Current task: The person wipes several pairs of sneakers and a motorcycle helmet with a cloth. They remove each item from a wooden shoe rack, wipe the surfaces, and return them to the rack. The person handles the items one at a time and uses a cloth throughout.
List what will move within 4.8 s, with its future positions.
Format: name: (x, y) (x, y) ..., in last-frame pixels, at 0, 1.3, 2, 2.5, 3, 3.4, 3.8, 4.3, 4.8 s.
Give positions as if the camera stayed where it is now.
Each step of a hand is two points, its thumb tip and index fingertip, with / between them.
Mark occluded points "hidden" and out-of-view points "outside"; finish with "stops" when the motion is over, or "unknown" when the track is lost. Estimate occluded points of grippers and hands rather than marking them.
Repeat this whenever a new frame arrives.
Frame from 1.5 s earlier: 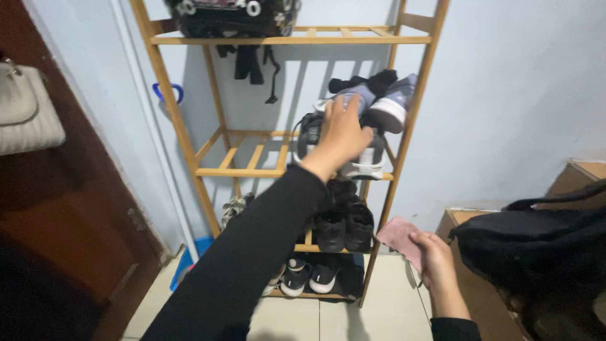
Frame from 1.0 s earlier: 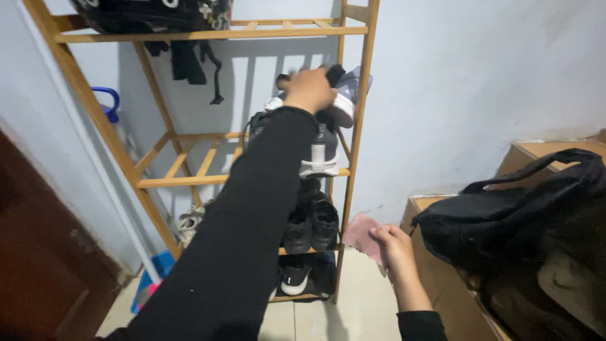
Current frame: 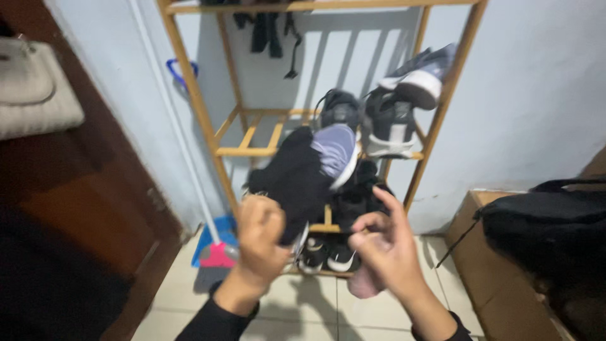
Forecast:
pink cloth: (365, 282) (347, 195) (356, 258) (371, 207) (290, 235) (354, 198) (343, 203) (340, 201) (340, 194)
purple sneaker with white stripes: (322, 175) (281, 220) (335, 214) (315, 216) (323, 224) (315, 237) (309, 243) stops
black socks: (289, 182) (376, 174) (278, 313) stops
left hand: (296, 230)/(281, 222) (258, 226)/(240, 228) (301, 256)/(287, 219) (293, 258)/(272, 217) (307, 251)/(276, 217) (303, 269)/(282, 222) (301, 270)/(286, 227) (302, 266)/(283, 227) (294, 267)/(279, 225)
right hand: (359, 241)/(375, 199) (352, 146)/(367, 143) (363, 213)/(340, 208) (378, 219)/(384, 197) (292, 273)/(279, 253) (340, 214)/(339, 202) (341, 214)/(338, 194) (336, 221)/(331, 201) (351, 212)/(340, 198)

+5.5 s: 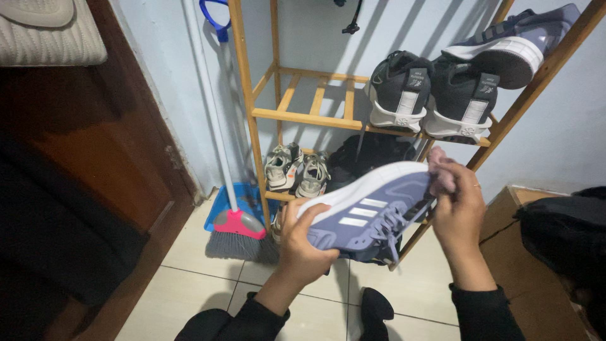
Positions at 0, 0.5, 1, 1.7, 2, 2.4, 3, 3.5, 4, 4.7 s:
pink cloth: (438, 170) (418, 161) (377, 181) (328, 201) (359, 186) (290, 238) (302, 248) (369, 195) (396, 185) (340, 204)
purple sneaker with white stripes: (369, 210) (356, 213) (351, 218) (325, 192) (330, 205) (301, 201) (319, 196) (338, 210) (342, 216) (335, 219)
left hand: (329, 246)/(327, 209) (322, 240)/(319, 209) (312, 234)/(340, 232) (291, 216)/(320, 217) (301, 221)/(326, 224) (285, 207)/(311, 208) (298, 216)/(322, 224) (304, 247)/(310, 223) (307, 247)/(304, 211) (308, 241)/(302, 201)
right hand: (440, 186)/(437, 168) (430, 194)/(416, 169) (377, 218)/(367, 203) (337, 238)/(330, 216) (358, 216)/(348, 196) (292, 273)/(286, 260) (314, 255)/(304, 247) (373, 203)/(370, 189) (399, 191)/(399, 177) (354, 218)/(348, 199)

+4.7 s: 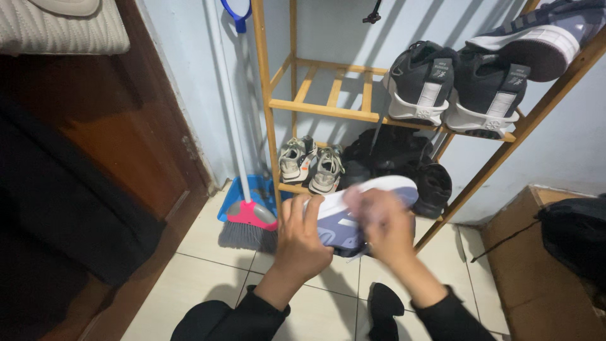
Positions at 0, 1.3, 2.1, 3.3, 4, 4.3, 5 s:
pink cloth: (358, 202) (317, 237) (397, 110) (325, 167) (318, 245) hidden hidden
purple sneaker with white stripes: (352, 216) (320, 193) (344, 197) (307, 164) (301, 158) (324, 134) (306, 69)
left hand: (324, 237)/(320, 197) (314, 201)/(334, 207) (302, 242)/(323, 209) (287, 211)/(266, 186) (300, 197)/(283, 187) (292, 180)/(290, 159) (262, 171)/(263, 161)
right hand: (372, 216)/(366, 197) (325, 253)/(313, 238) (393, 118)/(395, 98) (335, 164)/(325, 153) (303, 253)/(310, 207) (324, 174)/(339, 150) (313, 74)/(317, 50)

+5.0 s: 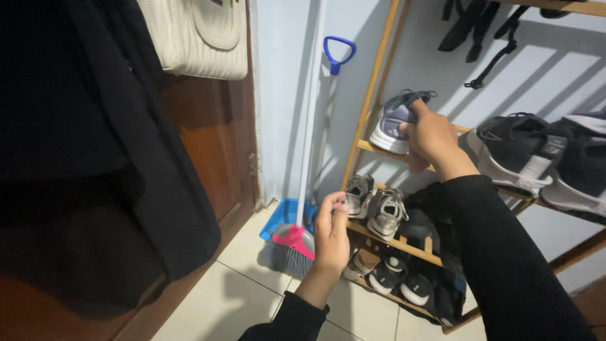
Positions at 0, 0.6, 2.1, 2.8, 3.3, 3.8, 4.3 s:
pink cloth: hidden hidden hidden (449, 329) (506, 293) (517, 284) (564, 282)
purple sneaker with white stripes: (589, 121) (589, 121) outside (429, 228) (468, 291) (470, 304) (472, 309)
left hand: (344, 206)/(344, 196) (361, 216)/(360, 204) (419, 244)/(421, 238) (407, 238)/(424, 235) (448, 285)/(444, 259) (453, 299)/(451, 271) (452, 311)/(447, 276)
right hand: (403, 127)/(410, 106) (417, 130)/(435, 105) outside (428, 319)/(457, 293) (513, 313)/(540, 289) (518, 295)/(529, 274) (561, 289)/(565, 276)

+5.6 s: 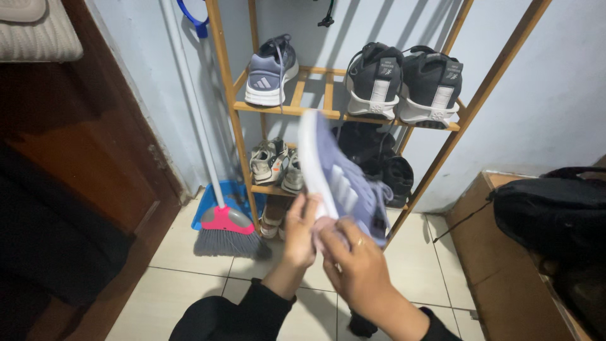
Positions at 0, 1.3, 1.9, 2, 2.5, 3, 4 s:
pink cloth: (325, 230) (358, 221) (356, 229) (354, 232) (360, 210) (403, 191) (380, 209)
purple sneaker with white stripes: (341, 180) (316, 199) (300, 202) (298, 203) (321, 213) (344, 233) (349, 237)
left hand: (314, 196)/(320, 185) (315, 221)/(335, 215) (308, 216)/(332, 214) (307, 218)/(329, 213) (301, 211)/(335, 218) (316, 217)/(336, 225) (335, 230)/(344, 207)
right hand: (328, 256)/(321, 231) (359, 225)/(349, 210) (361, 230)/(352, 221) (359, 232)/(348, 222) (361, 229)/(362, 211) (398, 200)/(397, 181) (394, 232)/(378, 210)

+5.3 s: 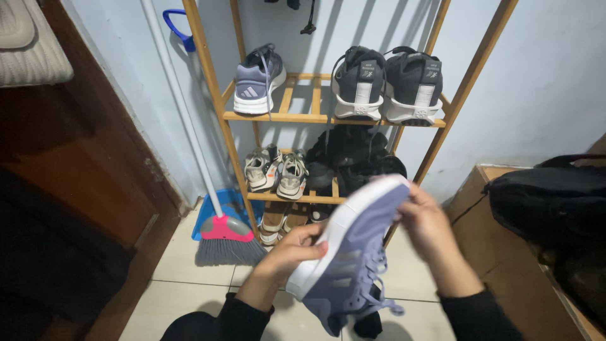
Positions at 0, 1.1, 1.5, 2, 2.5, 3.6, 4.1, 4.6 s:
pink cloth: (401, 210) (332, 276) (326, 230) (328, 217) (320, 224) (378, 184) (391, 182) (350, 206)
purple sneaker with white stripes: (348, 251) (325, 226) (322, 206) (320, 197) (307, 195) (342, 231) (337, 186) (334, 191)
left hand: (328, 246)/(340, 225) (320, 220)/(313, 199) (317, 218)/(301, 193) (312, 210)/(296, 188) (300, 205)/(281, 184) (340, 246)/(329, 206) (327, 232)/(293, 185) (331, 233)/(299, 193)
right hand: (394, 198)/(387, 182) (348, 270)/(324, 261) (333, 255)/(324, 226) (335, 236)/(327, 214) (324, 244)/(318, 223) (377, 205)/(373, 188) (391, 197)/(387, 183) (357, 220)/(351, 202)

